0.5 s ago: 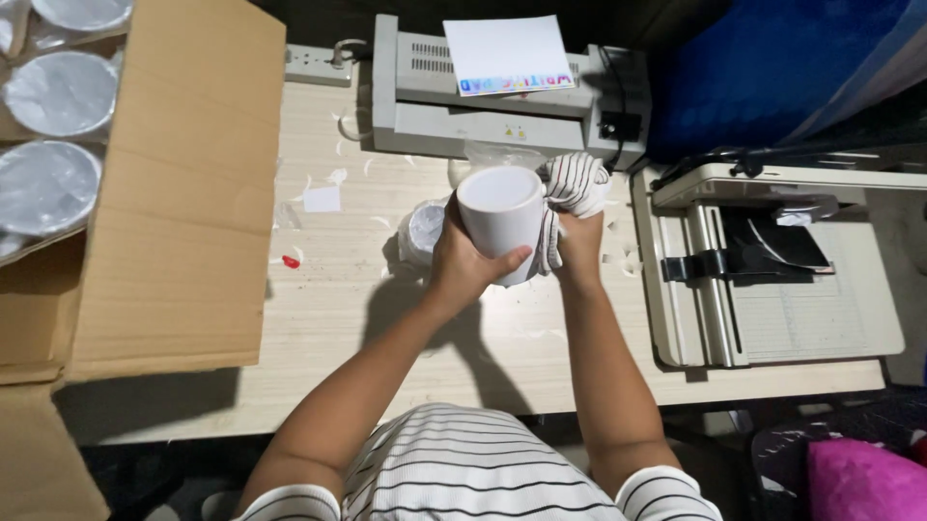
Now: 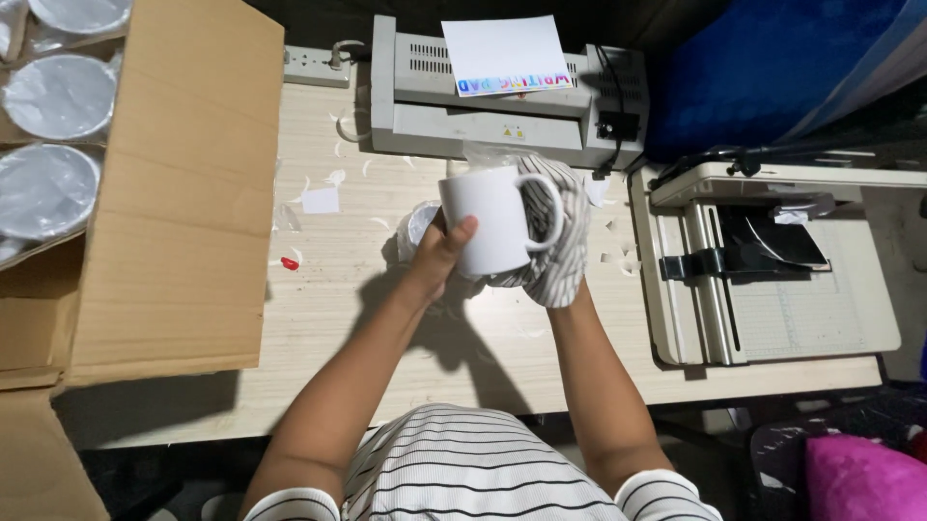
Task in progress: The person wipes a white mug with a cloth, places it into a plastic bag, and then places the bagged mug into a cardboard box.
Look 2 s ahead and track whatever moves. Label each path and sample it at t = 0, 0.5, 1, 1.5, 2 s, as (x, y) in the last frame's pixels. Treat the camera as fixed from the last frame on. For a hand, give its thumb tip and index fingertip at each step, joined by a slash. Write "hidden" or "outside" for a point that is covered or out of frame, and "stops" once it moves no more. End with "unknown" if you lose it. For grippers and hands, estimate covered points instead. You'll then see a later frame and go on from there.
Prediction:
white ceramic mug: (490, 220) (498, 226) (498, 250) (488, 211) (499, 223)
white cloth with dark stripes: (561, 239) (551, 221) (550, 212) (542, 226) (553, 228)
left hand: (478, 227)/(475, 200) (476, 222)/(484, 220) (498, 275)/(498, 215) (467, 213)/(478, 206) (475, 242)/(483, 189)
right hand: (554, 184)/(524, 185) (539, 188)/(522, 188) (557, 187)/(533, 179) (496, 209)/(505, 180) (514, 192)/(493, 186)

